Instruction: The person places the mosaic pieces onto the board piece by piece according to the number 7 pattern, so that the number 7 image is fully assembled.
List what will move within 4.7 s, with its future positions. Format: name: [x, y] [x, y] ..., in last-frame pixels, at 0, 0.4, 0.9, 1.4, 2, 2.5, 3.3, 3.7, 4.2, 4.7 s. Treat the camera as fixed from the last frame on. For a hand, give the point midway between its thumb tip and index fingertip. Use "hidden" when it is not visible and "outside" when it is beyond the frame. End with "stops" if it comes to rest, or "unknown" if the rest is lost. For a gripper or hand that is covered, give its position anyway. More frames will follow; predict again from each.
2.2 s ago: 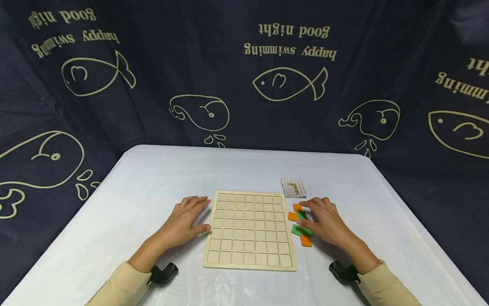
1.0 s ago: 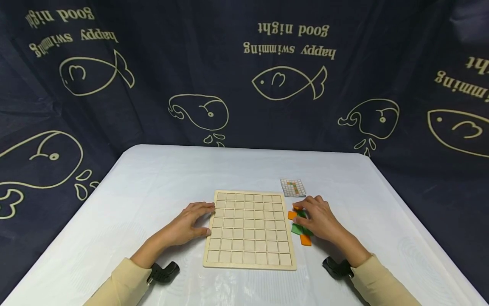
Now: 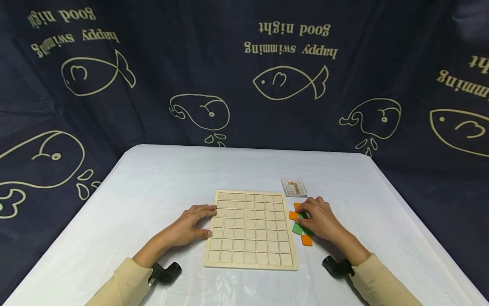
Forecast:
orange square tile: [294, 216] [294, 216] [295, 216] [296, 214] [283, 208] [268, 204] [250, 202] [246, 203] [243, 204] [242, 204]
right hand: [298, 218] [298, 218] [299, 218] [299, 215] [287, 210] [272, 206] [254, 204] [249, 204] [246, 205] [245, 206]

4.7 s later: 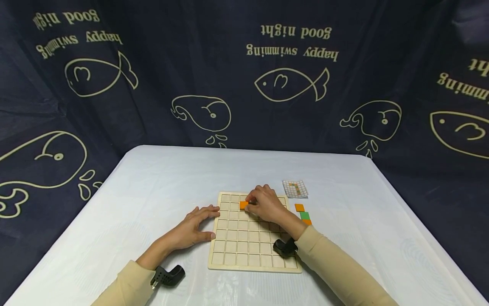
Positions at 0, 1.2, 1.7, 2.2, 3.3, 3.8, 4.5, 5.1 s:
right hand: [246, 207] [246, 209] [246, 209] [246, 209] [270, 203] [287, 214] [300, 227] [300, 232]

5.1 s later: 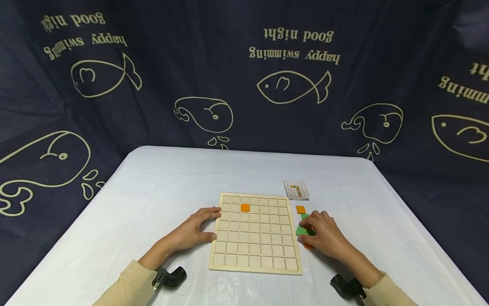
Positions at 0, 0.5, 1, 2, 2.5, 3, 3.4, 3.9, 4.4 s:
green square tile: [301, 231] [301, 232] [301, 232] [295, 222] [285, 217] [277, 213] [269, 209] [263, 206] [257, 204]
right hand: [301, 233] [302, 234] [304, 234] [299, 225] [288, 220] [280, 216] [272, 212] [265, 209] [259, 206]

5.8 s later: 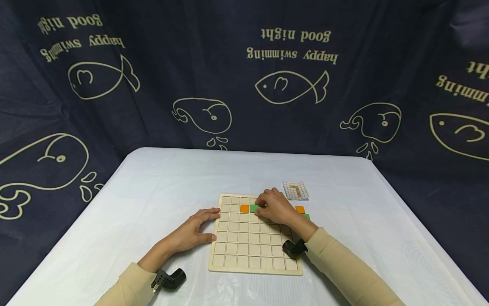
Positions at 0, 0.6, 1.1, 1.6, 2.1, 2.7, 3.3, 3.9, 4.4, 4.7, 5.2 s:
right hand: [256, 210] [256, 211] [256, 211] [258, 209] [265, 206] [281, 207] [295, 211] [298, 211] [300, 212] [303, 212] [305, 213]

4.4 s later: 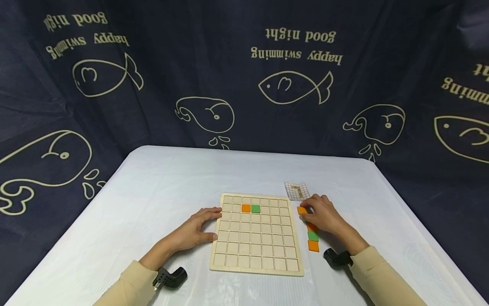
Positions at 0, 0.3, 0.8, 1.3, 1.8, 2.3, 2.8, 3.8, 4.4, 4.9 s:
orange square tile: [302, 210] [302, 211] [303, 211] [303, 212] [302, 211] [296, 210] [286, 210] [268, 207] stops
right hand: [302, 212] [304, 213] [307, 214] [307, 215] [307, 213] [301, 212] [291, 213] [272, 209] stops

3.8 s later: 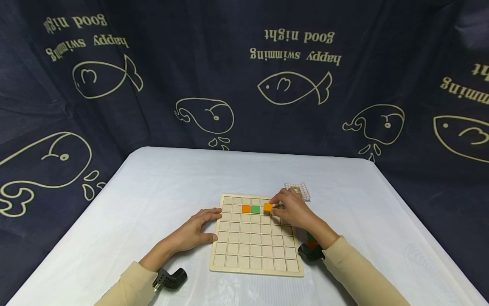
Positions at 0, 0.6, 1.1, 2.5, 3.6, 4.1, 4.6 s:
right hand: [272, 210] [269, 210] [269, 212] [269, 211] [291, 206] [307, 211] [316, 218]

